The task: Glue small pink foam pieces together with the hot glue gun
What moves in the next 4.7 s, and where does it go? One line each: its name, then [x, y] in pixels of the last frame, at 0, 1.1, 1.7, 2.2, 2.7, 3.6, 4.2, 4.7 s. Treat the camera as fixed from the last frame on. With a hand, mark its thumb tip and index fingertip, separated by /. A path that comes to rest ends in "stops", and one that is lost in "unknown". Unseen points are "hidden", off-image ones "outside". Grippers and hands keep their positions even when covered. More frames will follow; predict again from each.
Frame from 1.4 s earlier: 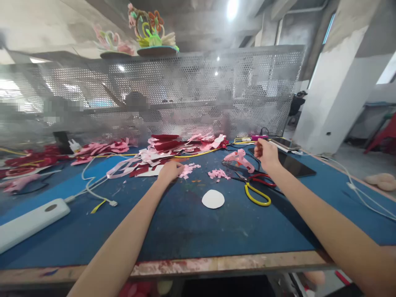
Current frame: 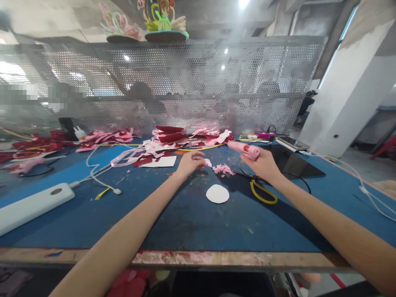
pink hot glue gun: [245, 150] [247, 167] [247, 168] [243, 170] [219, 176] [219, 180] [222, 177] [228, 169]
small pink foam piece: hidden hidden [202, 175] [201, 176] [200, 176] [198, 164] [190, 167] [205, 176]
left hand: [206, 162]/[204, 157] [191, 163]/[191, 161] [199, 173]/[200, 169] [201, 170]/[200, 170] [201, 170]/[200, 168] [196, 163]/[195, 160] [189, 169]/[189, 164] [205, 175]/[204, 175]
right hand: [243, 155]/[243, 155] [247, 170]/[250, 174] [247, 170]/[250, 174] [245, 173]/[246, 175] [221, 179]/[224, 180] [224, 180]/[224, 180] [228, 178]/[228, 179] [231, 170]/[234, 172]

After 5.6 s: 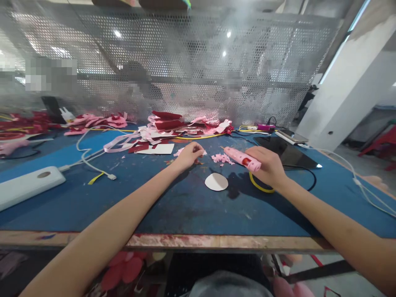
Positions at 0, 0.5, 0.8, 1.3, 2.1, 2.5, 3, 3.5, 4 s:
pink hot glue gun: [243, 159] [235, 167] [233, 168] [231, 168] [231, 169] [235, 163] [257, 146] stops
small pink foam piece: [204, 153] [210, 157] [208, 156] [210, 159] [211, 160] [211, 156] [213, 159] [222, 165] [226, 169]
left hand: [206, 152]/[202, 152] [210, 156]/[205, 150] [208, 156]/[202, 149] [209, 158]/[204, 150] [211, 160]/[207, 151] [210, 156]/[207, 149] [213, 159]/[209, 152] [223, 164]/[217, 156] [227, 168]/[219, 159]
right hand: [245, 161]/[242, 160] [239, 167]/[236, 168] [237, 167]/[237, 171] [236, 167]/[238, 173] [237, 167]/[239, 173] [241, 163]/[242, 166] [254, 149]/[260, 151] [248, 153]/[248, 153] [231, 172]/[229, 174]

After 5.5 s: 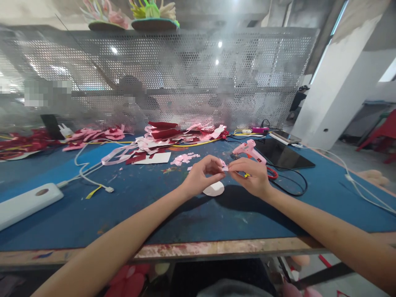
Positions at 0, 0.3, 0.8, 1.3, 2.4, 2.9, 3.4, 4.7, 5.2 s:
left hand: [226, 177]/[221, 168] [226, 174]/[221, 171] [224, 172]/[220, 171] [225, 172]/[221, 170] [220, 173]/[222, 171] [219, 177]/[222, 174] stops
right hand: [231, 172]/[229, 174] [231, 172]/[228, 175] [231, 172]/[228, 174] [231, 172]/[227, 174] [230, 176]/[229, 167] [229, 177]/[223, 165] [228, 177]/[223, 167] [229, 177]/[223, 166] [228, 176]/[224, 176]

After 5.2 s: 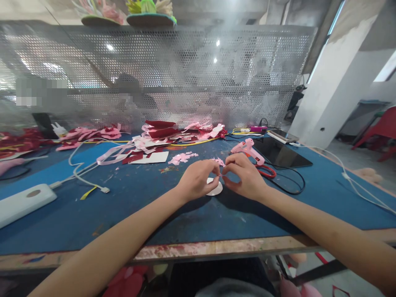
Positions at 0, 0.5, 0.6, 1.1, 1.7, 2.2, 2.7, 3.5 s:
small pink foam piece: [221, 173] [221, 171] [216, 168] [220, 170] [217, 164] [196, 180] stops
left hand: [216, 177]/[218, 174] [217, 173]/[217, 174] [212, 166]/[213, 168] [219, 174]/[220, 153] [216, 166]/[216, 164] [219, 152]/[216, 155] [231, 161]/[232, 153] [203, 141]/[206, 145]
right hand: [226, 175]/[223, 175] [226, 173]/[225, 174] [227, 170]/[226, 171] [224, 171]/[225, 168] [225, 172]/[218, 165] [231, 161]/[230, 157] [245, 141]/[230, 151] [259, 133]/[246, 143]

